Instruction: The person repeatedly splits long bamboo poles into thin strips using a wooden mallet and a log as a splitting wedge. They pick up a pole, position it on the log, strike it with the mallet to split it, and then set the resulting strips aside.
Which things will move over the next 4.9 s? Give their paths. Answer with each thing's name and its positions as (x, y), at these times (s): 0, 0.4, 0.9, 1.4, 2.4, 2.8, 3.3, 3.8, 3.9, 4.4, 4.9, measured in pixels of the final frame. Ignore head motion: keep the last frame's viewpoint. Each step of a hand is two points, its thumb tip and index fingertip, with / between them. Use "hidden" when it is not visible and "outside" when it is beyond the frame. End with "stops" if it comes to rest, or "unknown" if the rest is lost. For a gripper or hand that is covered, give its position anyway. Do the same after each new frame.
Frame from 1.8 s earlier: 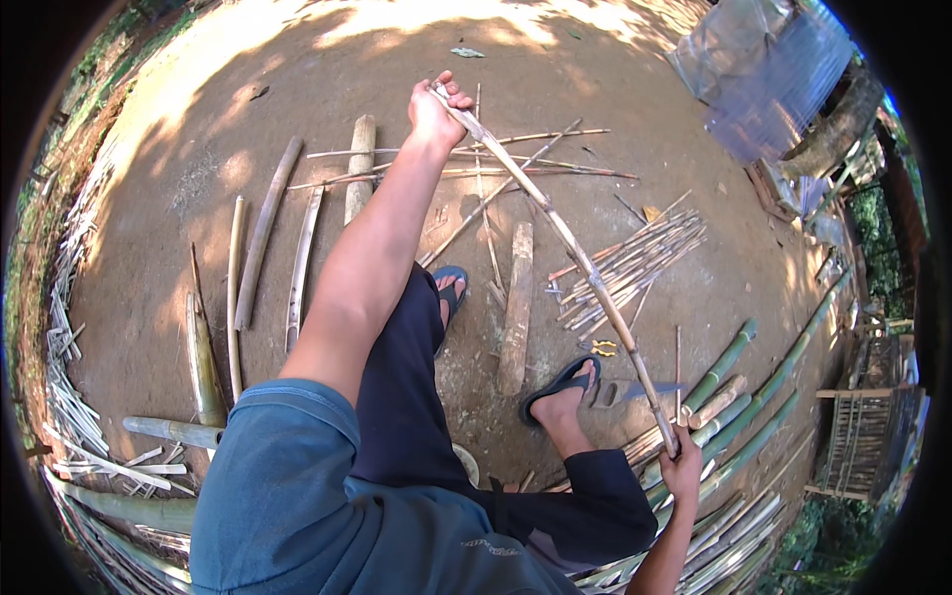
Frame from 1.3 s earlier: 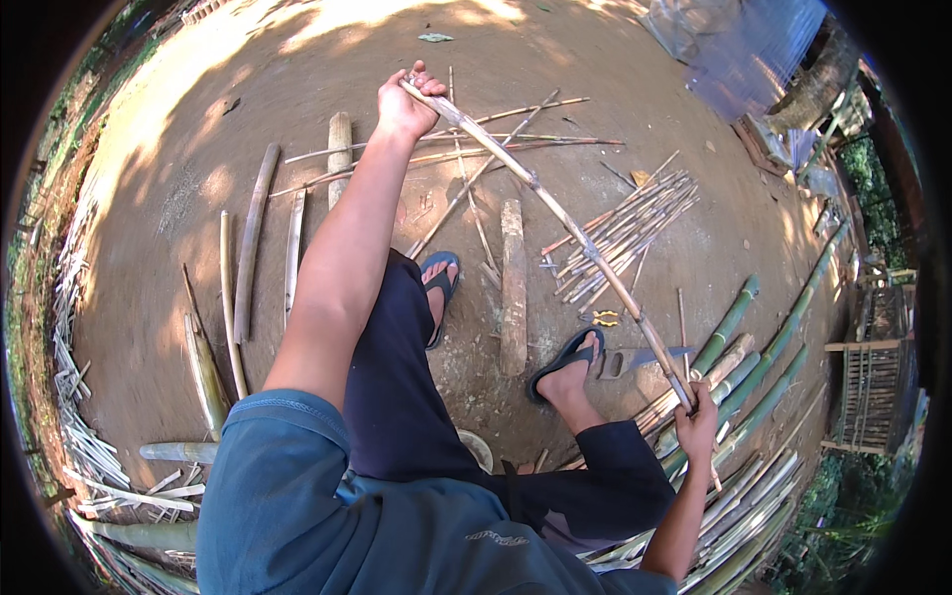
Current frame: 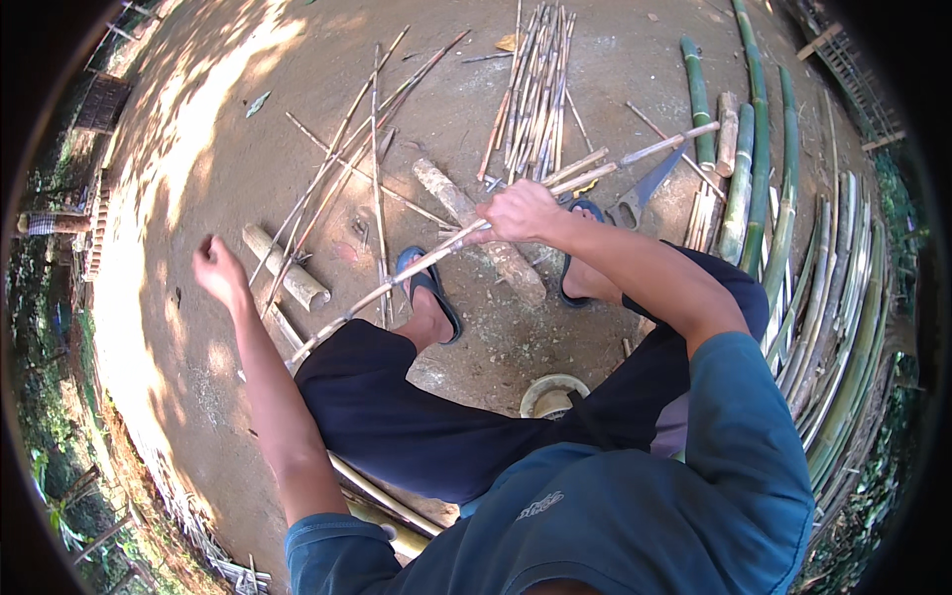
hand saw: (649, 184) (649, 184) (649, 184) (649, 184) (649, 184) (649, 184) (649, 184) (649, 184) (649, 184) (649, 188) (713, 111)
thin bamboo stick: (431, 260) (413, 231) (424, 258) (424, 255) (421, 260) (411, 255) (413, 263) (418, 253) (417, 255) (410, 256) (395, 282)
thin bamboo stick: (483, 229) (452, 204) (448, 237) (441, 231) (436, 238) (427, 232) (429, 234) (435, 230) (432, 232) (437, 231) (429, 250)
left hand: (224, 240)/(218, 246) (468, 214)/(448, 204) (462, 236)/(444, 240) (443, 237)/(430, 244) (446, 236)/(433, 239) (436, 235)/(421, 242) (440, 238)/(424, 249) (441, 232)/(426, 239) (444, 233)/(429, 241) (448, 227)/(440, 232) (448, 226)/(446, 231)
right hand: (473, 249)/(506, 223) (383, 289)/(365, 247) (408, 309)/(404, 284) (614, 209)/(610, 202) (653, 345)/(660, 345) (673, 352)/(680, 351) (727, 452)/(721, 459) (658, 247)/(662, 240) (639, 224)/(648, 219) (632, 228)/(643, 215) (754, 230)/(758, 199)

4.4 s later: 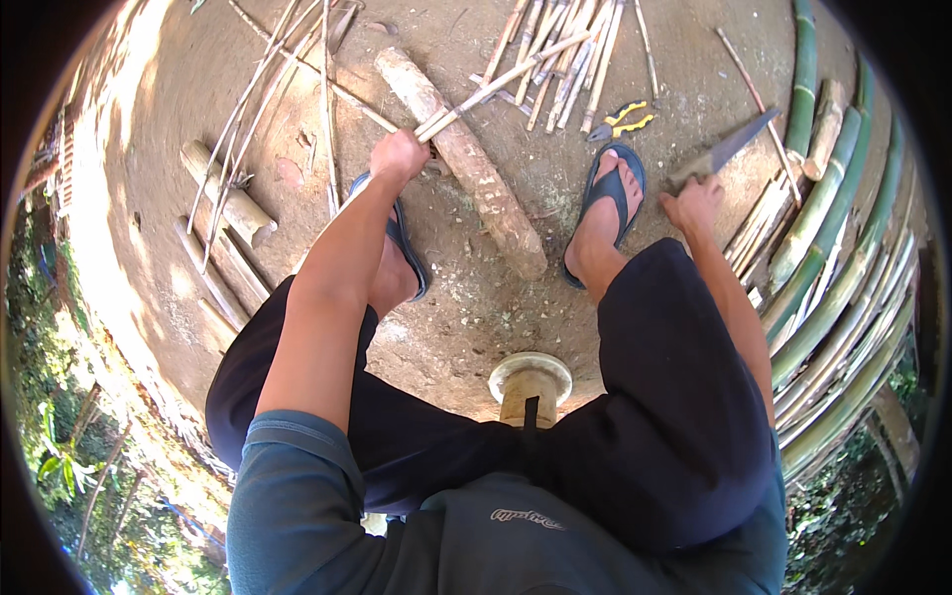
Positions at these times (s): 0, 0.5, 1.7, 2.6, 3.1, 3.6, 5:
hand saw: (717, 155) (905, 226) (421, 229) (452, 197) (443, 151) (450, 155) (466, 213)
thin bamboo stick: (364, 181) (345, 216) (339, 219) (341, 218) (342, 214) (343, 210) (336, 214)
thin bamboo stick: (405, 146) (391, 173) (384, 182) (385, 182) (387, 178) (388, 178) (380, 180)
left hand: (419, 143)/(409, 145) (418, 143)/(418, 145) (424, 144)/(424, 146) (427, 146)/(428, 150) (428, 143)/(430, 147) (426, 142)/(427, 145) (415, 140)/(416, 145)
right hand: (676, 192)/(695, 180) (836, 434)/(868, 386) (521, 282)/(529, 289) (529, 257)/(536, 264) (515, 222)/(524, 229) (517, 233)/(524, 238) (530, 272)/(534, 269)

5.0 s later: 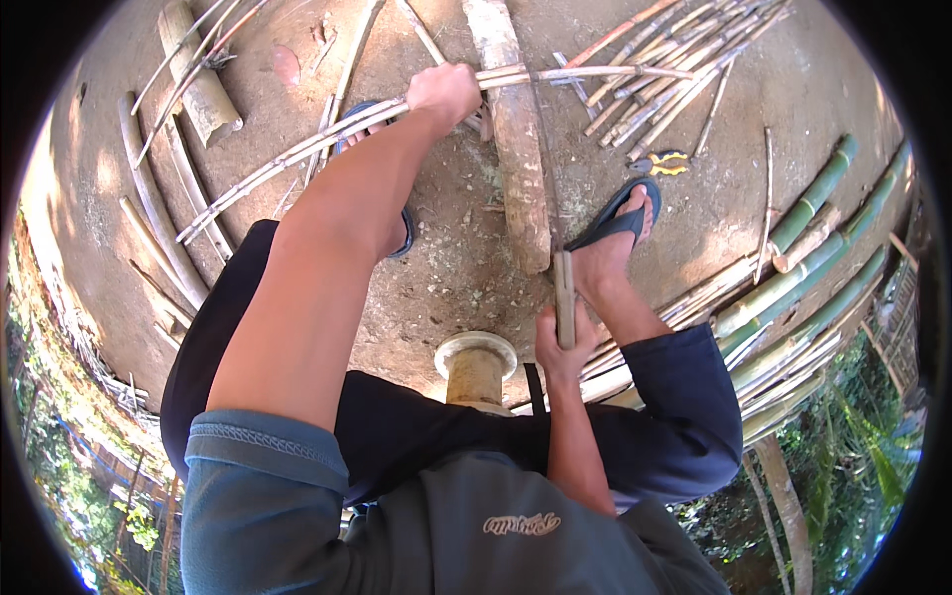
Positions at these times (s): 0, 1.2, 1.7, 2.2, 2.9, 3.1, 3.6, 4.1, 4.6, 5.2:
hand saw: (558, 223) (545, 191) (547, 184) (552, 127) (549, 159) (539, 204) (612, 258) (721, 199) (728, 204) (728, 204)
thin bamboo stick: (335, 129) (335, 124) (334, 123) (347, 115) (345, 116) (339, 118) (342, 117) (336, 118) (351, 113) (404, 62)
thin bamboo stick: (402, 109) (401, 106) (399, 104) (412, 100) (408, 101) (343, 126) (346, 125) (339, 124) (355, 120) (401, 78)
short bamboo offcut: hidden hidden hidden hidden hidden (608, 82) (618, 83) (629, 84) (641, 85) hidden
left hand: (465, 85)/(459, 88) (466, 96)/(460, 99) (467, 85)/(459, 89) (473, 85)/(466, 89) (469, 82)/(461, 86) (465, 82)/(458, 84) (467, 79)/(460, 83) (466, 80)/(459, 83) (461, 78)/(450, 79) (535, 134)/(522, 126)
right hand: (554, 281)/(557, 278) (542, 254)/(546, 261) (543, 245)/(547, 252) (541, 212)/(543, 216) (537, 236)/(539, 229) (536, 271)/(536, 270) (593, 275)/(591, 286) (657, 177)/(690, 182) (624, 134)/(634, 155) (713, 300)/(733, 273)

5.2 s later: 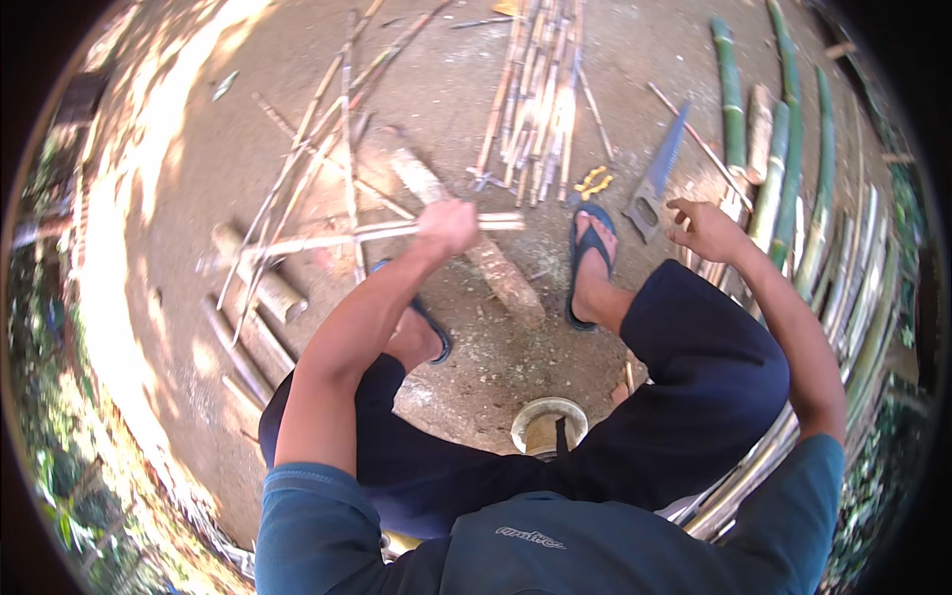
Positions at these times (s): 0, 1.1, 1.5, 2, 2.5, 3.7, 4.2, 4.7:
thin bamboo stick: (372, 228) (453, 123) (570, 102) (613, 71) (631, 55) (409, 152) (480, 176) (388, 31)
thin bamboo stick: (372, 237) (421, 126) (327, 135) (491, 79) (498, 96) hidden hidden hidden
thin bamboo stick: (348, 149) (348, 149) (348, 149) (348, 149) (346, 140) (351, 180) (342, 215) (265, 230)
left hand: (468, 228)/(462, 229) (464, 220)/(473, 219) (353, 198)/(377, 202) (478, 149)/(476, 156) (360, 198)/(346, 201) (386, 181)/(406, 180) (367, 219)/(391, 220) (365, 253)/(389, 258)
right hand: (671, 242)/(677, 210) (508, 278)/(508, 282) (551, 186)/(554, 199) (584, 179)/(582, 188) (598, 181)/(589, 198) (481, 284)/(488, 284) (491, 341)/(504, 326) (498, 340)/(505, 313)

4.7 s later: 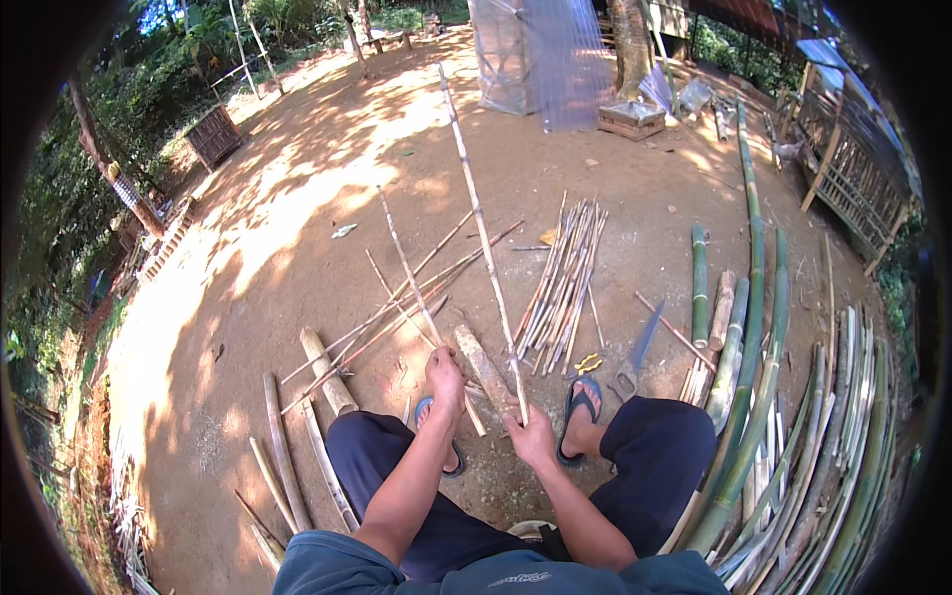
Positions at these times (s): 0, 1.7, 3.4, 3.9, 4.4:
thin bamboo stick: (483, 238) (695, 250) (672, 245) (675, 223) (673, 212)
thin bamboo stick: (418, 295) (479, 315) (484, 294) (459, 296) (442, 302)
left hand: (442, 345)/(453, 353) (225, 543)/(143, 472) unknown
right hand: (504, 417)/(511, 403) (611, 376)/(630, 383) (593, 374)/(615, 381) (593, 373)/(616, 381) (589, 358)/(608, 370)

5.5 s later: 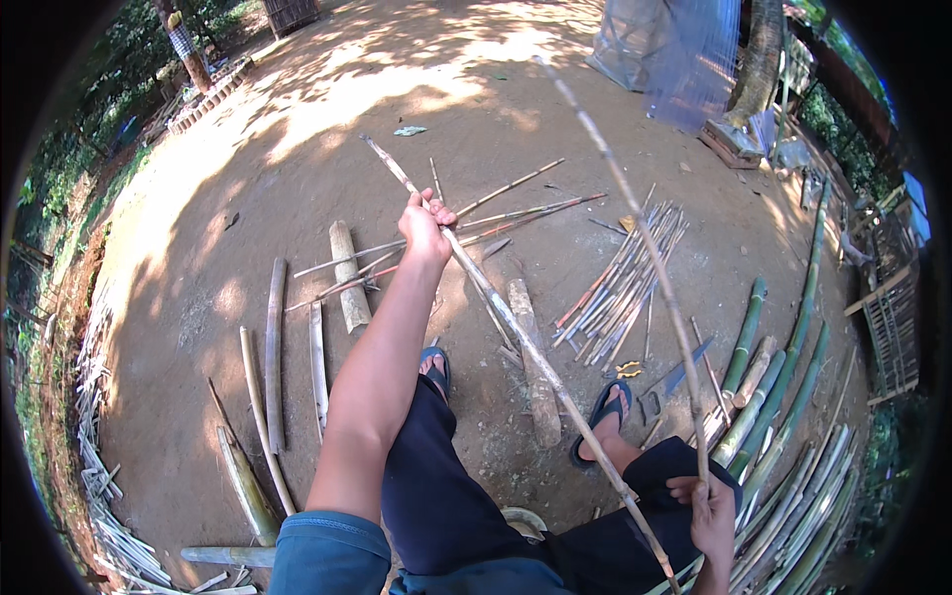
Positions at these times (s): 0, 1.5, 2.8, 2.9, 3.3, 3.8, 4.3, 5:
thin bamboo stick: (650, 245) (532, 306) (500, 293) (501, 312) (512, 327) (518, 343) (493, 368) (432, 359)
thin bamboo stick: (521, 335) (525, 316) (499, 310) (504, 327) (516, 344) (521, 364) (521, 391) (475, 352)
left hand: (415, 194)/(428, 192) (404, 199)/(417, 191) (319, 212)/(348, 196) (294, 219)/(322, 196) (306, 227)/(324, 209) (276, 225)/(301, 225) (251, 273)/(247, 290) (501, 352)/(490, 344)
right hand: (697, 481)/(681, 486) (670, 463)/(662, 442) (708, 443)/(710, 444) (726, 450)/(731, 458) (747, 466)/(755, 472) (729, 464)/(745, 463) (650, 413)/(674, 406) (548, 337)/(562, 316)

